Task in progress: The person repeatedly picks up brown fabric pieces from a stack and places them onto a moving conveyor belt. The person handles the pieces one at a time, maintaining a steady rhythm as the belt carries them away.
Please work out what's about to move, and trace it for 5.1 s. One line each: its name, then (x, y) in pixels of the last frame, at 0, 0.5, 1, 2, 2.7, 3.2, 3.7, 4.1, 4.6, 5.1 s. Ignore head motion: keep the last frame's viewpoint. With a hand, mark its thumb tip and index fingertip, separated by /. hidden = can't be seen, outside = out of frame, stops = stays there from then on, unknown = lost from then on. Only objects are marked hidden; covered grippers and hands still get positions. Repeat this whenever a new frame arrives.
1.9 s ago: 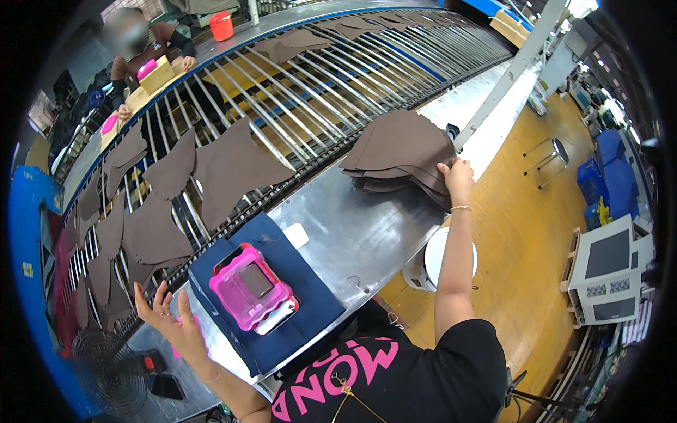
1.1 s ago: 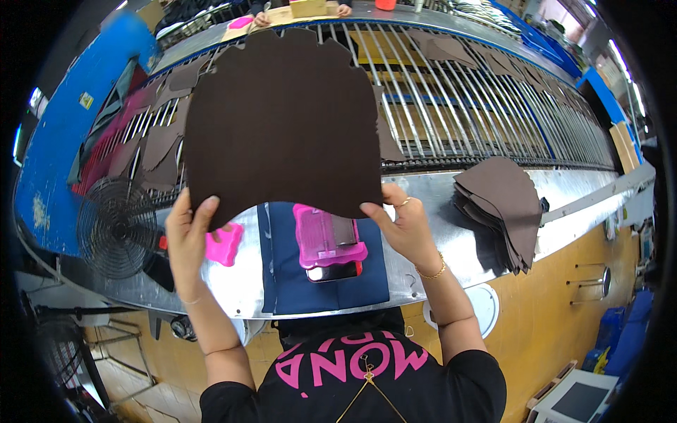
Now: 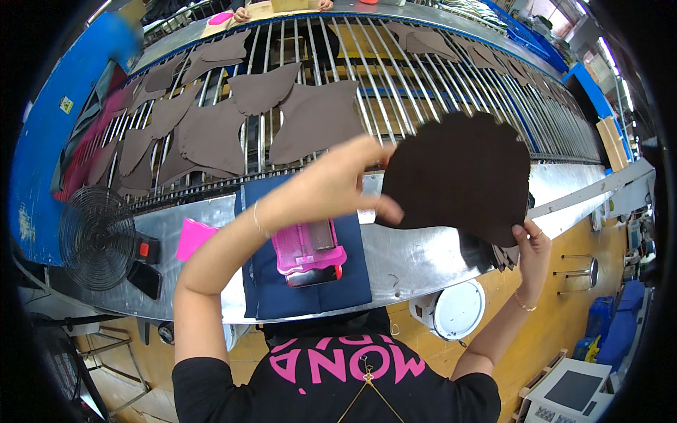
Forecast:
brown scalloped fabric piece: (460, 174) (359, 91) (335, 110) stops
brown scalloped fabric piece: (489, 194) (489, 194) (490, 192) (580, 163) (250, 158) (346, 227) (474, 155) (392, 46) (421, 47) (421, 102)
brown scalloped fabric piece: hidden hidden hidden (422, 151) (422, 151) (422, 151) (413, 153) (409, 154) (494, 144) (564, 229)
left hand: (393, 207)/(386, 172) (322, 104)/(311, 96) (302, 117)/(289, 115) (335, 169)/(339, 145) (157, 215)/(157, 206) (260, 232)/(259, 228) (370, 180)/(369, 171) (299, 74)/(297, 65) (355, 71)/(351, 62) (387, 122)/(385, 118)
right hand: (510, 226)/(510, 219) (525, 203)/(531, 203) (509, 223)/(526, 221) (583, 223)/(596, 214) (328, 221)/(323, 202) (405, 235)/(393, 223) (511, 207)/(504, 201) (441, 152)/(454, 148) (529, 155)/(535, 144) (587, 264)/(593, 259)

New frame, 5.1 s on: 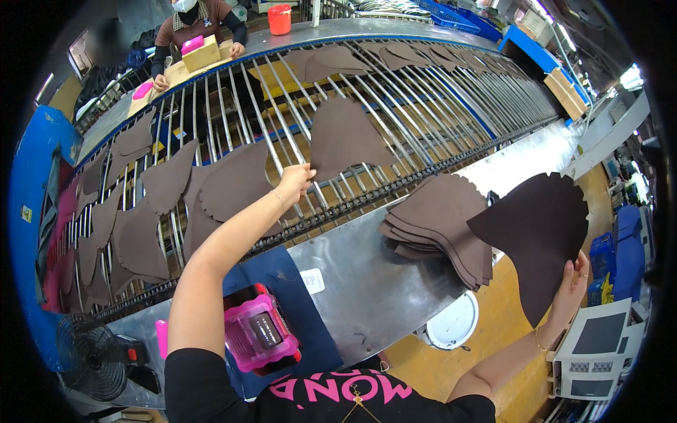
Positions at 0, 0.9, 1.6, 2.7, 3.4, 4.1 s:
brown scalloped fabric piece: (345, 137) hidden (346, 169) stops
brown scalloped fabric piece: (537, 233) (198, 247) (292, 304) (312, 151) (294, 164) (294, 164)
brown scalloped fabric piece: (450, 214) (450, 214) (450, 214) (450, 214) (449, 207) (445, 200)
left hand: (316, 169)/(315, 164) (135, 310)/(140, 307) (220, 331)/(220, 326) unknown
right hand: (571, 260)/(578, 251) (295, 300)/(293, 279) (363, 293)/(359, 290) (334, 155)/(343, 153) (470, 236)/(486, 236) (480, 225)/(483, 205)

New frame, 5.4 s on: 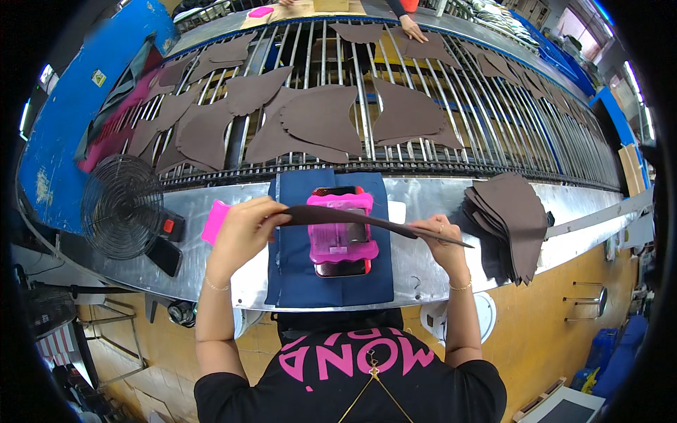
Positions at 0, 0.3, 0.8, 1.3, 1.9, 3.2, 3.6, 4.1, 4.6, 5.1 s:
brown scalloped fabric piece: (365, 219) (463, 246) (466, 146) (414, 98) (365, 87) stops
brown scalloped fabric piece: (516, 209) (516, 209) (516, 209) (516, 209) (515, 209) (310, 109) (314, 194) (472, 235) (447, 124) (402, 114)
left hand: (283, 221)/(285, 214) (373, 223)/(375, 215) (454, 90)/(464, 76) (250, 179)/(238, 158) (257, 180)/(259, 172) (196, 180)/(202, 174) (224, 217)/(225, 216) (366, 224)/(370, 211) (410, 112)/(406, 100) (381, 111)/(372, 116)
right hand: (417, 233)/(412, 225) (477, 261)/(478, 257) (491, 180)/(491, 176) (420, 116)/(426, 117) (522, 241)/(533, 247) (372, 195)/(376, 165) (384, 217)/(378, 209) (494, 246)/(494, 243) (543, 222)/(550, 214) (523, 248)/(537, 253)

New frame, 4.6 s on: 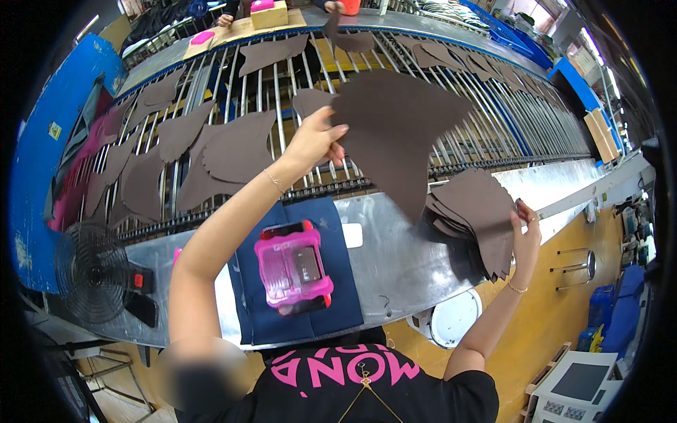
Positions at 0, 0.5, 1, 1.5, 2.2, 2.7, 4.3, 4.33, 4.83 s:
brown scalloped fabric piece: (394, 132) (351, 123) (315, 129) stops
brown scalloped fabric piece: (481, 206) (477, 205) (479, 207) (483, 192) (231, 220) (369, 236) (256, 109) stops
left hand: (349, 130)/(344, 117) (326, 128)/(318, 133) (273, 160)/(271, 152) (273, 202)/(272, 174) (151, 265)/(151, 261) (264, 260)/(263, 255) (185, 223)/(156, 201) (187, 225)/(158, 202) (223, 224)/(197, 192)
right hand: (511, 217)/(518, 207) (495, 241)/(511, 242) (491, 243)/(510, 240) (505, 227)/(511, 218) (303, 249)/(297, 243) (398, 258)/(400, 252) (314, 110)/(327, 112) (330, 116)/(340, 118) (492, 237)/(507, 241)

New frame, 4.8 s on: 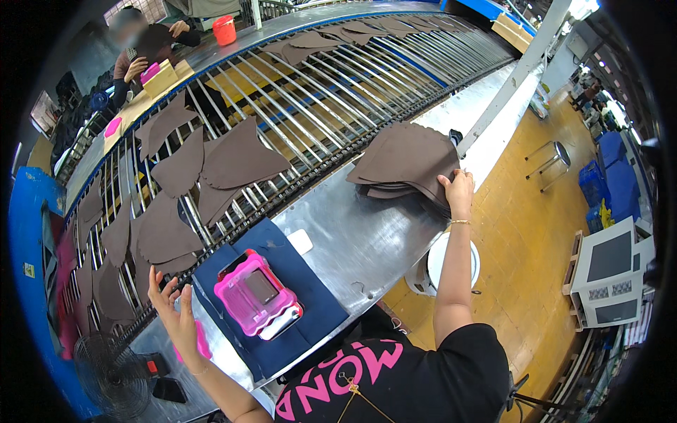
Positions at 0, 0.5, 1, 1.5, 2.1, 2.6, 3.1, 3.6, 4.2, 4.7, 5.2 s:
brown scalloped fabric piece: (407, 159) (381, 140) (172, 251) (255, 268) (328, 140) (296, 120) (275, 132) stops
brown scalloped fabric piece: hidden hidden (387, 175) (387, 175) (387, 175) (387, 175) (405, 158) (410, 158) (364, 134) (170, 232) (259, 249)
left hand: (185, 286)/(153, 269) (203, 287)/(162, 262) (144, 330)/(143, 320) (203, 316)/(203, 313) (244, 256)/(232, 235) (194, 302)/(175, 282) (198, 285)/(199, 297) (201, 298)/(200, 302) (197, 295)/(189, 285) (146, 331)/(147, 329) (202, 314)/(201, 310)
right hand: (440, 178)/(458, 173) (434, 165)/(430, 144) (258, 271)/(248, 257) (324, 249)/(319, 245) (379, 190)/(379, 170) (319, 121)/(329, 123) (436, 185)/(450, 177) (432, 184)/(448, 180) (431, 167)/(426, 159) (257, 267)/(253, 257) (318, 252)/(317, 247)

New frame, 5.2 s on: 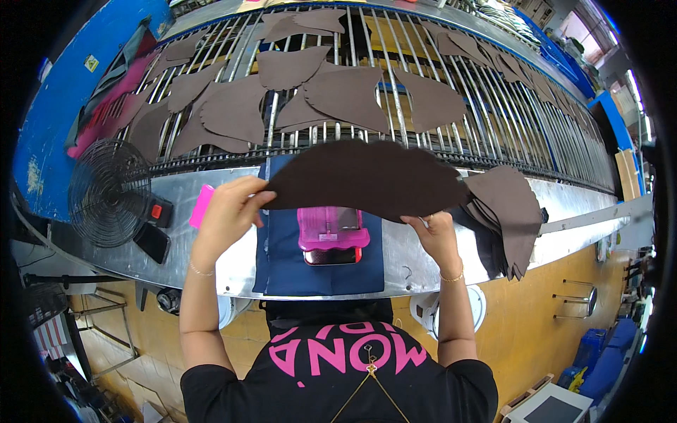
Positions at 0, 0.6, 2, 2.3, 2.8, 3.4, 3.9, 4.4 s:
brown scalloped fabric piece: (365, 180) (498, 129) (434, 115) stops
brown scalloped fabric piece: (510, 203) (510, 203) (513, 202) (508, 199) (500, 122) (274, 170) (431, 224) (488, 192)
left hand: (268, 196)/(268, 192) (388, 197)/(384, 171) (235, 191)/(227, 167) (229, 193)/(226, 172) (279, 163)/(269, 130) (191, 199)/(190, 198) (335, 206)/(337, 198) (465, 143)/(474, 137)
right hand: (405, 219)/(407, 215) (527, 179)/(527, 170) (506, 232)/(521, 240) (505, 235)/(525, 240) (512, 199)/(513, 185) (355, 200)/(351, 192) (452, 245)/(452, 238) (506, 237)/(510, 227)

